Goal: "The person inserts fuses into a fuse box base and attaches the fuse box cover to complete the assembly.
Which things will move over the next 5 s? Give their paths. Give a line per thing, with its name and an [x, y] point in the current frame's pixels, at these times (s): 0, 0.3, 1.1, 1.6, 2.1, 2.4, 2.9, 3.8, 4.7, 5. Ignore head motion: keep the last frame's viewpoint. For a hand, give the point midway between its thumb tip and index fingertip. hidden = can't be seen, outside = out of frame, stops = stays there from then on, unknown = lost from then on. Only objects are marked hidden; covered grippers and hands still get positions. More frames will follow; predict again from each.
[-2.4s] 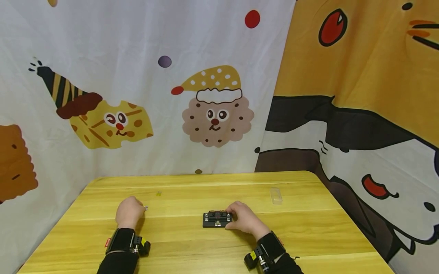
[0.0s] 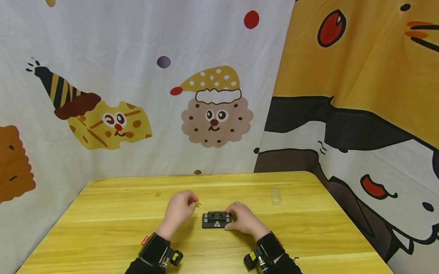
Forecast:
small yellow blade fuse: [198, 204] [207, 208] [220, 213] hidden hidden hidden hidden hidden hidden hidden
left hand: [198, 204] [208, 207] [222, 213] [224, 214] [226, 214] [227, 213] [228, 214] [228, 217] stops

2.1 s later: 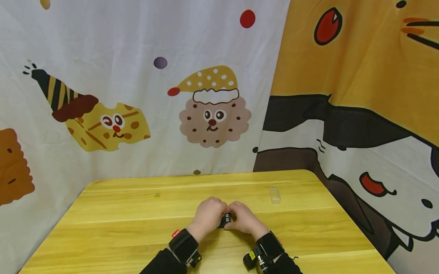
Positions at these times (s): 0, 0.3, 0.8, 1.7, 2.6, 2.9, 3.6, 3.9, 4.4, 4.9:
left hand: [225, 214] [227, 213] [227, 214] [227, 217] [224, 215] [224, 216] [226, 216] [224, 217] [205, 212] [186, 205]

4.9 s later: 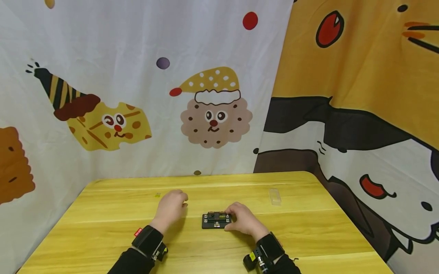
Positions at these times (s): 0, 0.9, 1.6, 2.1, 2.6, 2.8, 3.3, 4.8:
left hand: [186, 206] [161, 198] [157, 197] [158, 197] [160, 196] [160, 196] [160, 196] [195, 201]

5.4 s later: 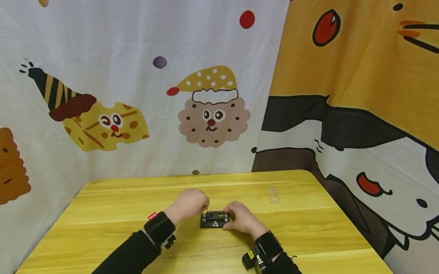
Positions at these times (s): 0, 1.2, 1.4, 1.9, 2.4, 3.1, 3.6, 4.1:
left hand: [204, 209] [211, 217] [211, 218] [211, 218] [211, 217] [213, 215] stops

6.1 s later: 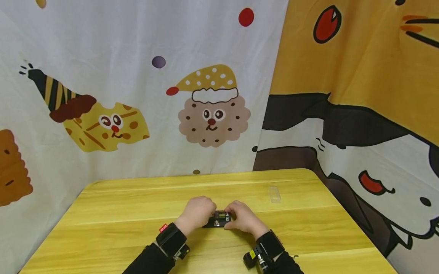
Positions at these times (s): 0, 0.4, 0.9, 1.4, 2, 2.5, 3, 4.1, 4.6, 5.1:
clear plastic fuse box cover: [275, 194] [275, 194] [275, 194] [275, 194] [275, 194] [275, 194] [275, 194] [274, 193] [272, 193] [257, 196]
left hand: [212, 215] [206, 214] [206, 223] stops
right hand: [226, 223] [226, 222] [226, 223] [226, 222] [226, 222] [235, 215] [259, 201] [279, 199] [279, 198] [264, 198]

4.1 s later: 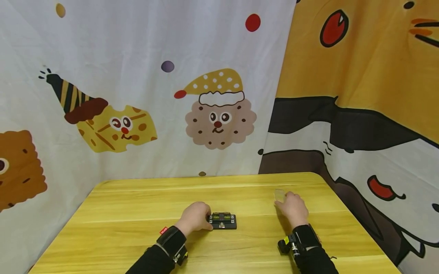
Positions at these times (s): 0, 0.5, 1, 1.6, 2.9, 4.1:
clear plastic fuse box cover: [280, 196] [277, 196] [262, 198] [243, 201] [221, 213] hidden
right hand: [285, 202] [285, 201] [269, 200] [248, 203] [228, 212] unknown

